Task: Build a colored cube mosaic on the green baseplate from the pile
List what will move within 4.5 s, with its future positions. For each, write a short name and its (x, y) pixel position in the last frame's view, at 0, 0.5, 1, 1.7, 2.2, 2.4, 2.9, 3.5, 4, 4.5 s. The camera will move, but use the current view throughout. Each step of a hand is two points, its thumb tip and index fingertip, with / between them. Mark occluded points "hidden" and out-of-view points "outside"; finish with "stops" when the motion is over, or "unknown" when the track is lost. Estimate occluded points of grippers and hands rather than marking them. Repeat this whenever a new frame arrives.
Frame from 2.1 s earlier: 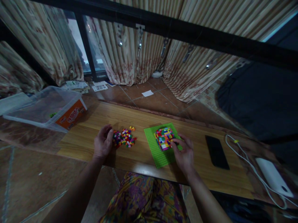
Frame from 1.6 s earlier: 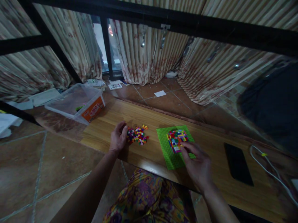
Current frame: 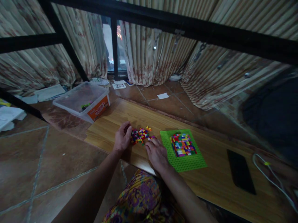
small pale pink cube: (149, 139) (184, 150) (189, 145) (189, 146) hidden hidden hidden hidden hidden hidden
small white cube: hidden hidden hidden hidden hidden hidden hidden hidden (150, 139) (154, 147)
left hand: (132, 127)/(131, 123) (132, 126)/(131, 123) (132, 126)/(130, 123) (132, 126)/(131, 123) (132, 126)/(131, 123) (132, 126)/(131, 123) (132, 127)/(132, 123) (132, 127)/(132, 124) (132, 127)/(132, 124) (141, 141)/(140, 137)
right hand: (146, 146)/(144, 147) (186, 153)/(183, 152) (192, 146)/(189, 146) (192, 145)/(189, 145) (207, 150)/(203, 148) (181, 150)/(177, 147) (156, 138)/(152, 135) (154, 141)/(150, 141) (150, 141)/(149, 141) (158, 149)/(154, 149)

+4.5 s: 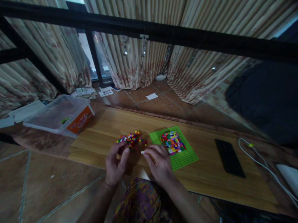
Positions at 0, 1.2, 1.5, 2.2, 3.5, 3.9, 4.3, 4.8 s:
small pink cube: hidden (186, 170) (191, 160) (185, 146) (178, 144) (179, 144) (179, 143) hidden
small white cube: (142, 152) hidden hidden hidden hidden hidden hidden (157, 161)
left hand: (128, 149)/(127, 144) (168, 170)/(166, 176) (151, 158)/(151, 156) (144, 153)/(144, 150) (144, 153)/(144, 151) (144, 154)/(144, 151) (144, 153)/(144, 150) (158, 163)/(159, 159)
right hand: (146, 154)/(143, 154) (185, 174)/(182, 170) (191, 163)/(187, 158) (188, 149)/(185, 147) (181, 144)/(179, 144) (181, 144)/(179, 144) (180, 144)/(178, 145) (191, 163)/(187, 158)

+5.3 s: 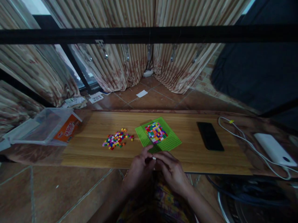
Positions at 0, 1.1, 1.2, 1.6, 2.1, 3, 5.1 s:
small white cube: (154, 158) (159, 157) (159, 157) (159, 133) (157, 134) hidden hidden
left hand: (154, 161)/(153, 147) (157, 160)/(158, 146) (157, 159)/(158, 144) (146, 149)/(147, 141) (142, 150)/(145, 146) (111, 149)/(113, 145) unknown
right hand: (159, 162)/(150, 157) (161, 158)/(156, 159) (162, 158)/(156, 158) (162, 134)/(160, 134) (160, 133)/(158, 133) (159, 138)/(159, 135) (149, 166)/(146, 168)

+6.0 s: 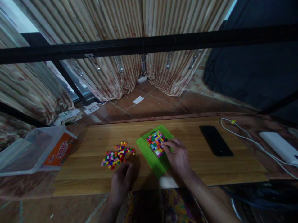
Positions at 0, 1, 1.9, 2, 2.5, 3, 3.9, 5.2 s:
small light pink cube: (162, 145) (161, 145) (157, 179) (159, 179) (166, 171) (164, 145) (162, 146) hidden
left hand: (133, 164)/(133, 168) (133, 165)/(133, 167) (158, 180)/(161, 185) (161, 180)/(163, 184) (156, 173)/(159, 176) (135, 168)/(136, 168) (135, 169)/(137, 168) (132, 176)/(136, 175)
right hand: (163, 145)/(161, 146) (162, 146)/(160, 146) (159, 181)/(154, 183) (162, 181)/(157, 182) (169, 174)/(166, 172) (166, 146)/(164, 146) (164, 146)/(162, 146) (136, 159)/(134, 157)

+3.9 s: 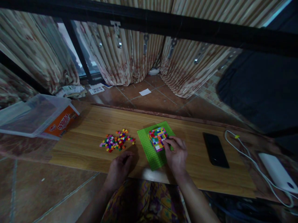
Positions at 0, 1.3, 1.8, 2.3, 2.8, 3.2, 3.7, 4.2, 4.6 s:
small yellow cube: hidden (132, 144) (147, 153) (164, 141) hidden hidden hidden hidden hidden
left hand: (133, 157)/(134, 156) (129, 162)/(132, 163) (129, 162)/(132, 161) (129, 162)/(131, 160) (129, 162)/(132, 161) (129, 162)/(132, 161) (130, 162)/(132, 163) (129, 163)/(132, 163) (121, 166)/(125, 164)
right hand: (165, 142)/(164, 142) (135, 147)/(133, 146) (148, 153)/(146, 153) (163, 142)/(162, 142) (163, 142)/(161, 144) (164, 142)/(162, 143) (164, 145)/(162, 142) (165, 147)/(163, 142) (133, 157)/(130, 155)

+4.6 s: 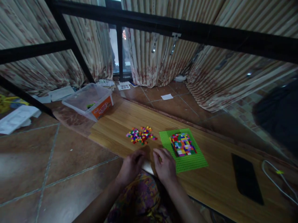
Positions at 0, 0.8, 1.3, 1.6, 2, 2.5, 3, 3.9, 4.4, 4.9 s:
small orange cube: hidden (177, 153) (185, 144) (184, 144) (186, 147) (185, 147) (185, 147) hidden hidden hidden
small plastic cube: hidden hidden hidden hidden hidden hidden hidden (141, 143) (149, 158) (167, 163)
left hand: (144, 157)/(147, 157) (140, 152)/(142, 151) (140, 152)/(141, 151) (140, 152)/(141, 151) (140, 152)/(141, 150) (139, 152)/(141, 150) (140, 152)/(141, 151) (137, 152)/(139, 152) (150, 155)/(148, 164) (153, 154)/(150, 161)
right hand: (156, 153)/(153, 150) (178, 154)/(175, 153) (187, 146)/(182, 144) (186, 147)/(182, 145) (188, 148)/(185, 146) (186, 150)/(183, 146) (187, 151)/(182, 146) (142, 145)/(143, 146) (151, 162)/(149, 162) (168, 166)/(166, 165)

